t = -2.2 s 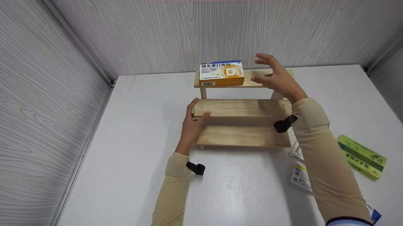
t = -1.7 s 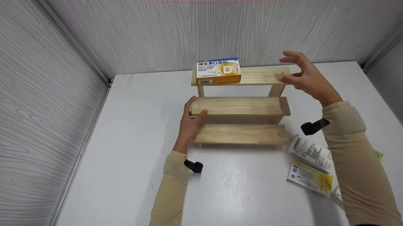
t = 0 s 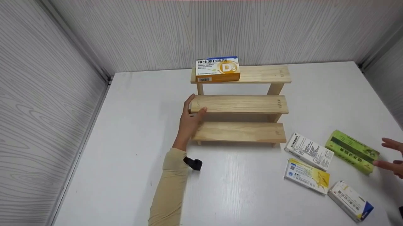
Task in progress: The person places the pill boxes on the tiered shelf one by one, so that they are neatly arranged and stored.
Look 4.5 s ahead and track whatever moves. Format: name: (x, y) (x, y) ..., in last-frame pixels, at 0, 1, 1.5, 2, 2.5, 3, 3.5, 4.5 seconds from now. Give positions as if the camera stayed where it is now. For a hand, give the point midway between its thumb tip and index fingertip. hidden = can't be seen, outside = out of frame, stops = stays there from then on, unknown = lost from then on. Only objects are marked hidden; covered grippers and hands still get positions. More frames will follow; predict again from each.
green pill box: (352, 151) (353, 151) (358, 139) (357, 107) (341, 75) (297, 68) (272, 69) (268, 68)

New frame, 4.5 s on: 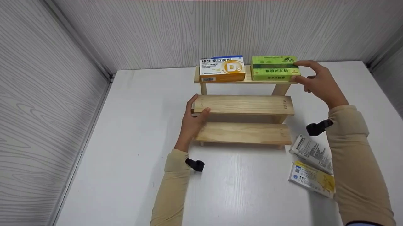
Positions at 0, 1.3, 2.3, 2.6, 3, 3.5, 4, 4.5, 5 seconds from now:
white pill box with black text: (313, 154) (313, 154) (314, 153) (314, 153) (316, 149) (322, 136) (302, 112) (254, 107) (225, 107)
right hand: (289, 68) (327, 111) (327, 156) (325, 155) (327, 153) (335, 141) (317, 115) (266, 107) (236, 106)

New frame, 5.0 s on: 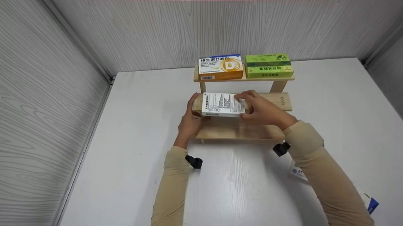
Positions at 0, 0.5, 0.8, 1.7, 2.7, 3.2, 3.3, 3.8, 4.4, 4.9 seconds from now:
white pill box with black text: (224, 105) (218, 101) stops
yellow and white pill box: (298, 171) (298, 171) (298, 171) (298, 171) (298, 171) (298, 171) (313, 172) (312, 172) (315, 151) (300, 120)
right hand: (235, 103) (227, 99) (225, 98) (252, 97) (311, 143) (314, 174) (313, 178) (316, 175) (321, 153) (307, 124)

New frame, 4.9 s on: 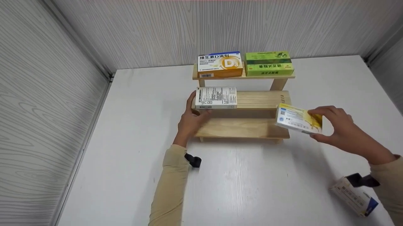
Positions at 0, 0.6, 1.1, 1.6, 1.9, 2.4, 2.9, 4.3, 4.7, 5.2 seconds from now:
yellow and white pill box: (299, 119) (272, 101) (265, 97) stops
white pill box with blue corner: (354, 196) (354, 196) (354, 196) (354, 196) (354, 196) (354, 196) (354, 196) (354, 196) (354, 196) (338, 189)
right hand: (307, 122) (280, 102) (272, 97) (271, 96) (274, 97) (285, 102) (312, 115) (366, 176) (355, 188) (349, 191)

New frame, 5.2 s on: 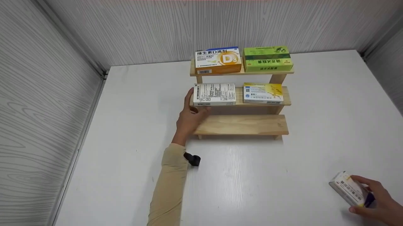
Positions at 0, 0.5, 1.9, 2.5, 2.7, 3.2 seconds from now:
white pill box with blue corner: (351, 191) (352, 187) (250, 121) (222, 122) stops
right hand: (346, 185) (349, 182) (250, 121) (221, 123) (218, 123) (219, 120)

